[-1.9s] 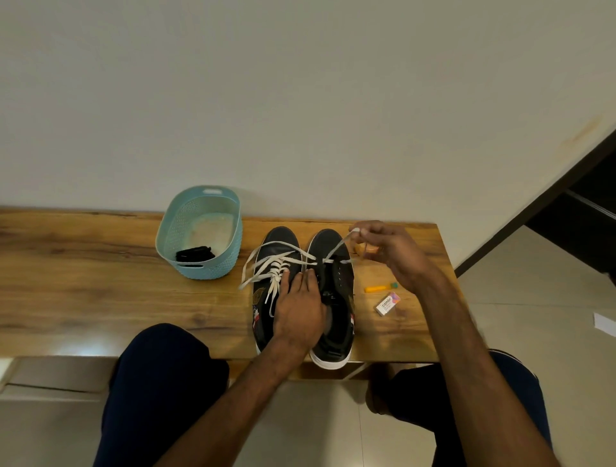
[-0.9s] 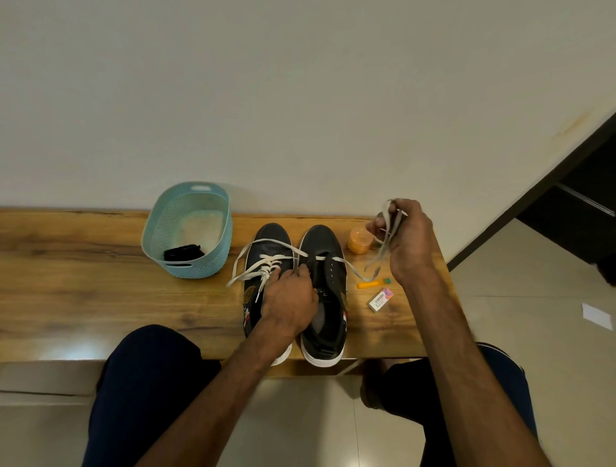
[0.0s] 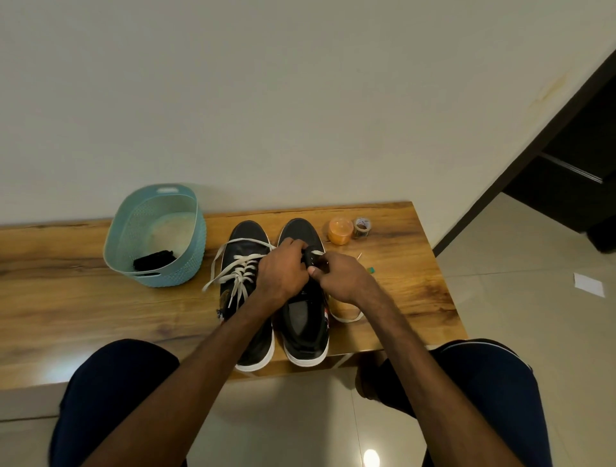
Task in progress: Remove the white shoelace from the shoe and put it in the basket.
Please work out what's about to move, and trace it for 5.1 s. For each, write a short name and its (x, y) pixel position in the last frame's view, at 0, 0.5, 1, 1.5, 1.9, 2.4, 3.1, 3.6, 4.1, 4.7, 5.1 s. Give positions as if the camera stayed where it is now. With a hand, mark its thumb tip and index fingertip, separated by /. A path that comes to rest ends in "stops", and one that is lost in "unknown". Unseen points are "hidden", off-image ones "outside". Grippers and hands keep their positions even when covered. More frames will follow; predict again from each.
white shoelace: (320, 255) (312, 252) (294, 249) (287, 231) (293, 249) (268, 216) (286, 249) (241, 232) (253, 241) (275, 235) (274, 237)
left hand: (306, 262)/(305, 245) (304, 256)/(302, 251) (298, 248)/(287, 234) (267, 211)/(277, 221) (291, 243)/(280, 238) (241, 196)/(255, 203) (277, 250)/(277, 241) (231, 212)/(226, 217) (293, 273)/(269, 249) (293, 274)/(275, 253) (293, 275)/(279, 253)
right hand: (310, 269)/(315, 267) (309, 267)/(312, 273) (305, 268)/(312, 274) (303, 271)/(313, 276) (304, 270)/(312, 278) (302, 271)/(312, 277) (302, 271)/(309, 273) (298, 257)/(308, 258) (278, 248)/(283, 253) (316, 225)/(321, 210) (299, 241)/(297, 237)

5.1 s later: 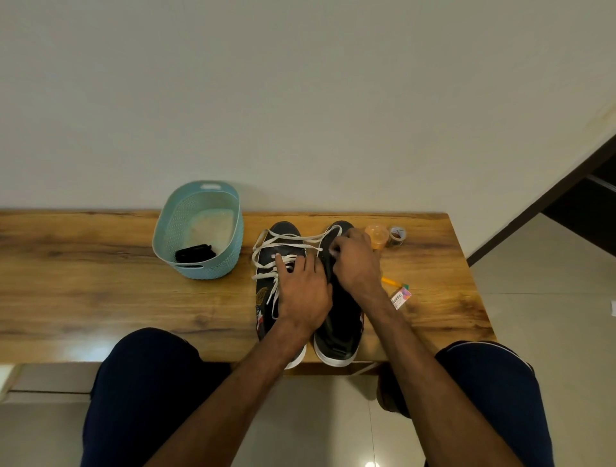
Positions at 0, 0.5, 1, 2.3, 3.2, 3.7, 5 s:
white shoelace: (313, 240) (310, 241) (331, 241) (321, 239) (323, 258) (336, 263) (347, 316)
black sneaker with white sole: (340, 297) (342, 296) (341, 295) (341, 296) (346, 327) stops
left hand: (330, 279)/(316, 256) (328, 278)/(314, 251) (327, 278)/(311, 254) (329, 278)/(312, 256) (326, 293)/(319, 258) (312, 291)/(332, 284) unknown
right hand: (337, 245)/(334, 242) (338, 250)/(338, 246) (360, 209)/(353, 217) (338, 252)/(339, 252) (326, 280)/(316, 272) (331, 296)/(319, 296) (329, 327)/(292, 353)

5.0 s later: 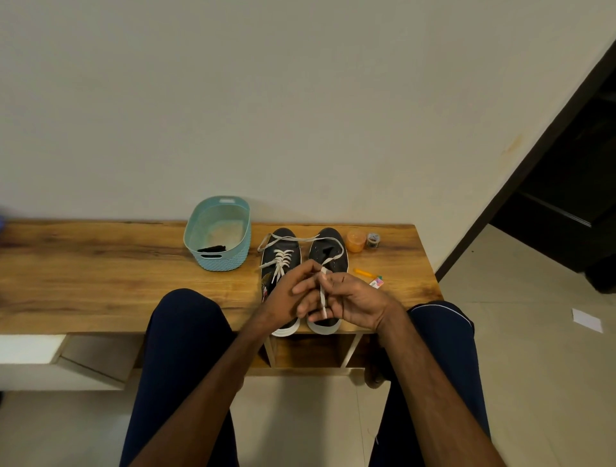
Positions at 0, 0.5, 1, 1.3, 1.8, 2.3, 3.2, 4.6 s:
white shoelace: (325, 265) (328, 259) (335, 271) (320, 276) (351, 267) (349, 197) (316, 186) (340, 197)
right hand: (314, 271)/(290, 291) (316, 260)/(294, 290) (356, 237)/(335, 240) (322, 259)/(322, 291) (342, 235)/(321, 252) (344, 174)/(342, 221) (323, 167)/(313, 209) (380, 137)/(311, 174)

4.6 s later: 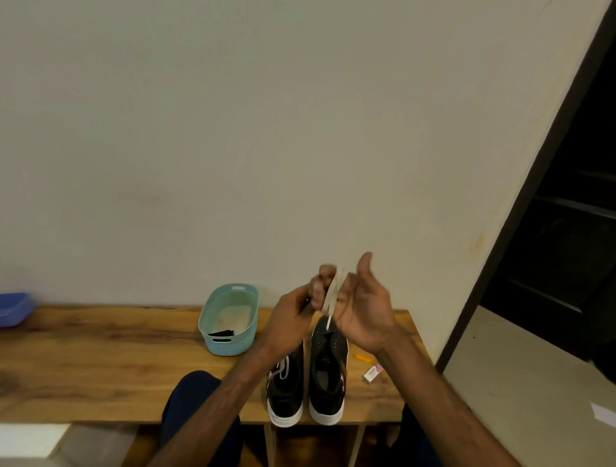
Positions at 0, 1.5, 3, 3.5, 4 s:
white shoelace: (335, 291) (327, 321) (320, 379) (301, 367) (301, 349)
left hand: (324, 295)/(330, 306) (313, 329)/(328, 340) (299, 362)/(312, 372) (291, 357)/(301, 358) (298, 353)/(292, 351)
right hand: (359, 251)/(314, 276) (324, 309)/(332, 331) (307, 353)/(301, 381) (314, 352)/(293, 357) (303, 346)/(294, 346)

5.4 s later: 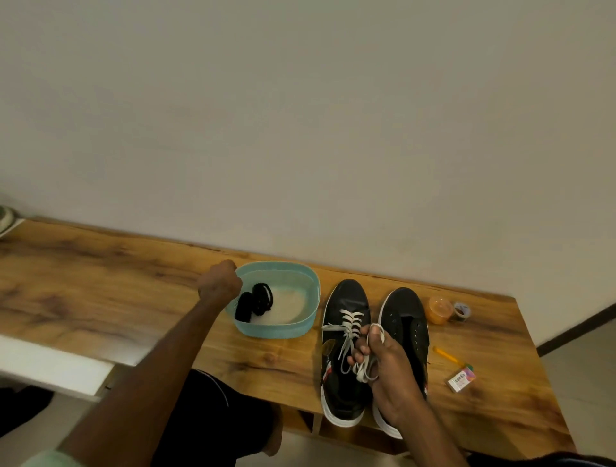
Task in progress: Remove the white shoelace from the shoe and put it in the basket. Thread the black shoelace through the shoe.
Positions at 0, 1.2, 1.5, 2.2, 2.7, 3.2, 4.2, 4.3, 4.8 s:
white shoelace: (369, 358) (278, 283) (259, 308) (262, 315) stops
white shoelace: (348, 328) (348, 328) (348, 328) (348, 328) (348, 328) (356, 346) (352, 350) (353, 352) (369, 360)
black sneaker with white sole: (345, 351) (345, 351) (345, 351) (345, 351) (345, 350) (349, 364) (350, 377) (348, 380) (346, 375)
light blue plastic basket: (274, 299) (278, 286) (276, 286) (274, 286) stops
left hand: (229, 278)/(233, 272) (247, 282)/(238, 283) (243, 281)/(236, 285) (240, 275)/(232, 277) (344, 329)/(333, 319) (343, 351)/(342, 355) (352, 380)/(343, 352) (355, 381)/(346, 346) (352, 365)/(351, 355)
right hand: (372, 325)/(356, 333) (263, 268)/(266, 278) (261, 309)/(263, 301) (277, 297)/(268, 289) (376, 349)/(369, 332) (368, 373)/(368, 341) (357, 354)/(358, 365) (359, 350)/(354, 369) (451, 306)/(439, 318)

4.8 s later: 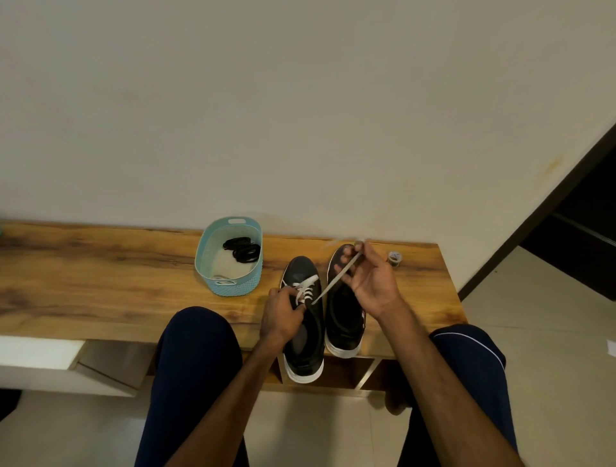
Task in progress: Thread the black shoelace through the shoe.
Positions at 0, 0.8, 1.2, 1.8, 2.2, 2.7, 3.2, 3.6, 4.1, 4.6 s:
white shoelace: (310, 291) (306, 293) (305, 292) (305, 292) (302, 294) (305, 293) (310, 291) (298, 291) stops
left hand: (303, 305)/(301, 297) (304, 317)/(287, 274) (295, 300)/(299, 286) (304, 302)/(299, 298) (287, 293)/(289, 285) (288, 273)/(287, 275) (311, 301)/(310, 284) (270, 278)/(266, 278) (301, 317)/(282, 309) (296, 314)/(286, 311)
right hand: (369, 240)/(360, 249) (309, 312)/(320, 292) (322, 307)/(327, 292) (316, 310)/(326, 294) (317, 307)/(327, 292) (320, 306)/(329, 293) (320, 306)/(330, 292) (320, 306)/(329, 293) (310, 305)/(308, 289) (305, 303)/(307, 297)

